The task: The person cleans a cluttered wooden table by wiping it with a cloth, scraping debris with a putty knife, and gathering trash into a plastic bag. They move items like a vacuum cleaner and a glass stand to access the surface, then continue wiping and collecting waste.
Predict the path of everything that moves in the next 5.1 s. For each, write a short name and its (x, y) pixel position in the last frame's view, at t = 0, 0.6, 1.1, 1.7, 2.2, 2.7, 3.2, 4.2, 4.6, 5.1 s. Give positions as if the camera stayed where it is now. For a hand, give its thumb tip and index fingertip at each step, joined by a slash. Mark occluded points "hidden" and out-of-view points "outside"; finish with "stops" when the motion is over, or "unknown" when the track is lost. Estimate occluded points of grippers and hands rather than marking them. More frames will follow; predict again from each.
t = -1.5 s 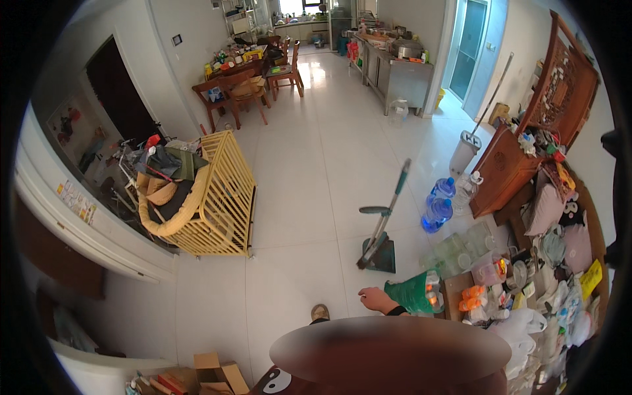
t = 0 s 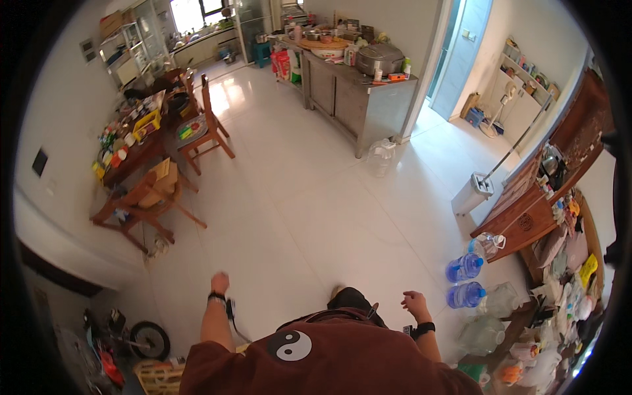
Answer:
putty knife with wooden handle: (371, 84) (371, 84) (371, 84) (372, 87) (380, 89) (330, 160) (267, 255) outside outside hidden
left hand: (227, 278)/(226, 281) (255, 256)/(252, 258) (276, 129)/(276, 130) (287, 117)/(286, 120) (290, 108)/(290, 111) (335, 114)/(335, 116) (371, 160)/(371, 162) outside outside outside
right hand: (406, 298)/(402, 294) (395, 155)/(393, 155) (384, 102)/(386, 99) (379, 97)/(378, 92) (383, 101)/(386, 104) (284, 247)/(278, 251) (269, 255)/(261, 253) (283, 386)/(280, 376) outside outside

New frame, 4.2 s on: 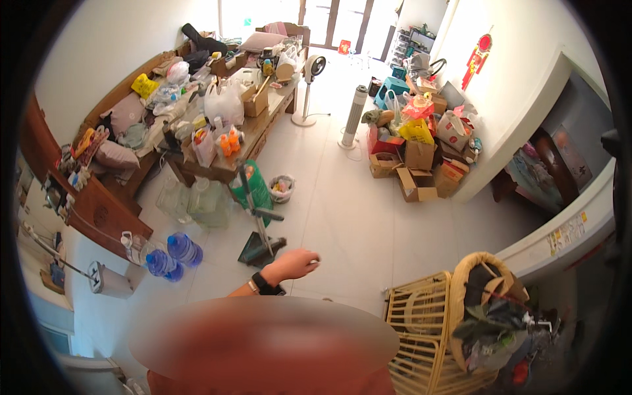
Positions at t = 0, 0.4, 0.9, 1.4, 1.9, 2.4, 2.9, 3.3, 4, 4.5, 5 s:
putty knife with wooden handle: (373, 309) (397, 240) (419, 170) (381, 76) (356, 65) (350, 58) (336, 47) (315, 42) (271, 38) (256, 43) (236, 49)
left hand: (317, 265)/(315, 262) (300, 212)/(297, 213) (316, 136)/(314, 138) (295, 105)/(293, 108) (292, 71)/(291, 73) (307, 51)/(306, 52) (311, 43)/(309, 44) (296, 42)/(294, 43) (291, 49)/(290, 51) (277, 46)/(275, 47) (258, 41)/(256, 41)
right hand: (373, 351)/(367, 361) (397, 248)/(398, 255) (415, 172)/(419, 171) (383, 81)/(384, 80) (359, 69)/(362, 70) (355, 61)/(355, 61) (341, 51)/(340, 51) (320, 45)/(319, 46) (273, 42)/(270, 43) (258, 47)/(256, 48) (238, 52)/(235, 54)

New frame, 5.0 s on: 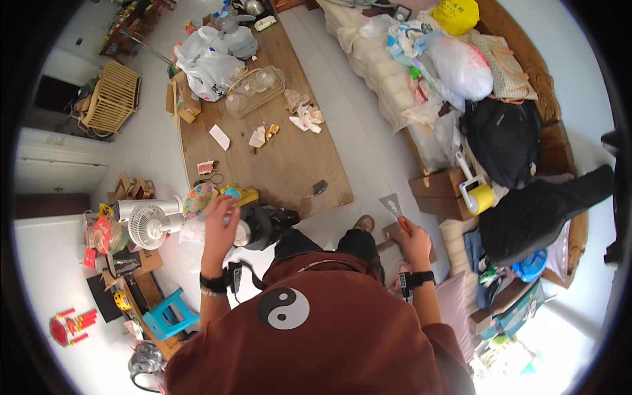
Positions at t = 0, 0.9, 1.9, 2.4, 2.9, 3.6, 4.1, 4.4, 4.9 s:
putty knife with wooden handle: (399, 216) (435, 116) (291, 35) (281, 37) (290, 33) (313, 31) (303, 27) (287, 25) (287, 25)
small translucent white plastic bag: (376, 27) (376, 27) (378, 16) (372, 4) outside outside outside hidden hidden
left hand: (236, 209)/(236, 199) (313, 99)/(311, 95) (295, 35)/(303, 38) (285, 35)/(291, 37) (295, 30)/(302, 31) (318, 29)/(319, 28) (314, 30)/(311, 35) (323, 56)/(318, 59) (322, 55)/(321, 58)
right hand: (402, 231)/(405, 219) (439, 123)/(439, 117) (367, 39)/(363, 28) (380, 12)/(377, 11) (371, 21)/(367, 17) (356, 17)/(353, 16) (316, 25)/(304, 25) (293, 23)/(287, 25) (291, 24)/(286, 26)

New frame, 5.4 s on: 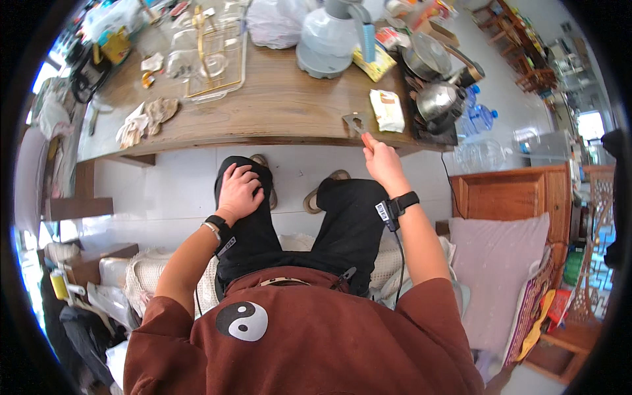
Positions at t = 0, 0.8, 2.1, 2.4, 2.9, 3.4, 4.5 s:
putty knife with wooden handle: (363, 134) (294, 116) (248, 125) (218, 135) (349, 164) (338, 167) (342, 166)
brown wiping cloth: (161, 112) (161, 112) (161, 112) (161, 112) (169, 109) (252, 109) (244, 119)
left hand: (259, 191)/(257, 187) (250, 194)/(248, 190) (258, 191)/(253, 189) (256, 191)/(251, 188) (171, 115)/(162, 102) (253, 114)/(251, 97) (234, 130)/(234, 119)
right hand: (366, 152)/(366, 137) (309, 127)/(295, 117) (263, 133)/(251, 125) (238, 142)/(226, 131) (353, 186)/(353, 164) (345, 193)/(348, 170) (346, 189)/(350, 169)

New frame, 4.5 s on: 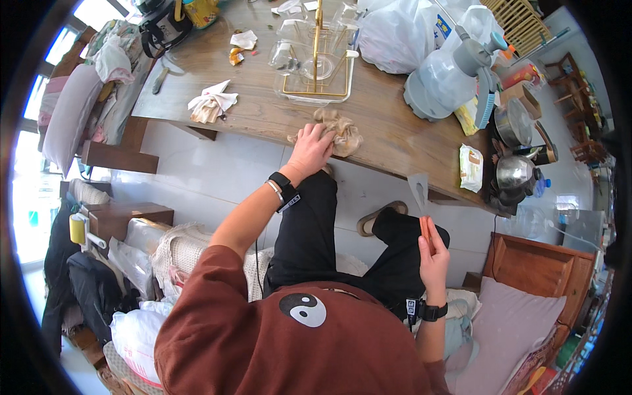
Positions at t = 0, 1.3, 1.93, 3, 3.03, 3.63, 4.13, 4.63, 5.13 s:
putty knife with wooden handle: (424, 215) (396, 141) (436, 240) (432, 234) (431, 234) (429, 232) (408, 229) (411, 222) (339, 181)
brown wiping cloth: (337, 134) (288, 113) (381, 105) (335, 122) (330, 122) (323, 123) (244, 101) (228, 90) (206, 94)
crumpled stained white tissues: (211, 103) (211, 103) (211, 103) (211, 103) (211, 103) (211, 103) (211, 103) (189, 96) (182, 98)
left hand: (323, 141)/(326, 130) (285, 124)/(286, 111) (384, 103)/(382, 87) (336, 132)/(340, 116) (326, 132)/(329, 116) (306, 136)/(318, 120) (235, 109)/(247, 96) (223, 98)/(231, 84) (203, 94)/(205, 83)
right hand: (422, 238)/(429, 219) (400, 159)/(397, 143) (432, 263)/(442, 244) (428, 258)/(437, 240) (426, 258)/(435, 240) (425, 253)/(432, 237) (408, 252)/(414, 234) (410, 246)/(417, 228) (352, 207)/(345, 182)

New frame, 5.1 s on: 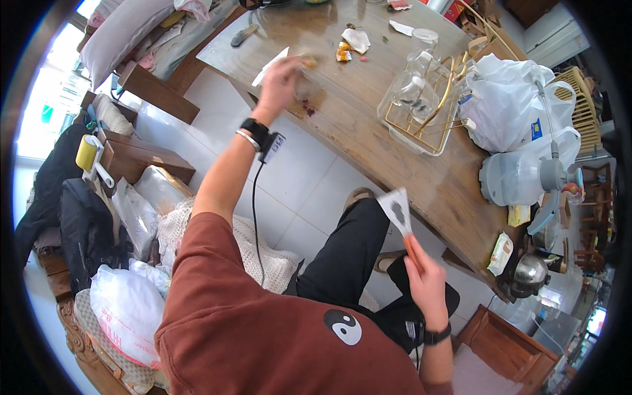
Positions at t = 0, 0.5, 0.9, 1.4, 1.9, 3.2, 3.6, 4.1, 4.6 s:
putty knife with wooden handle: (408, 234) (332, 132) (341, 138) (315, 113) (330, 119) (397, 195) (404, 212) (401, 217) (421, 216)
brown wiping cloth: (299, 77) (263, 66) (263, 67) (264, 67) (264, 68) (290, 61) (288, 67) (277, 91) (279, 80)
crumpled stained white tissues: (270, 67) (289, 72) (289, 72) (288, 72) (287, 72) (339, 77) (333, 73) stops
left hand: (295, 74)/(303, 64) (264, 75)/(267, 66) (265, 74)/(267, 66) (264, 73)/(268, 65) (263, 74)/(267, 65) (277, 58)/(279, 53) (299, 71)/(301, 62) (282, 102)/(280, 89) (281, 90)/(282, 79)
right hand: (409, 262)/(414, 238) (343, 155)/(337, 138) (344, 153)/(339, 135) (325, 135)/(320, 120) (334, 138)/(330, 122) (399, 221)/(405, 197) (402, 239)/(408, 214) (401, 245)/(409, 221) (418, 244)/(425, 222)

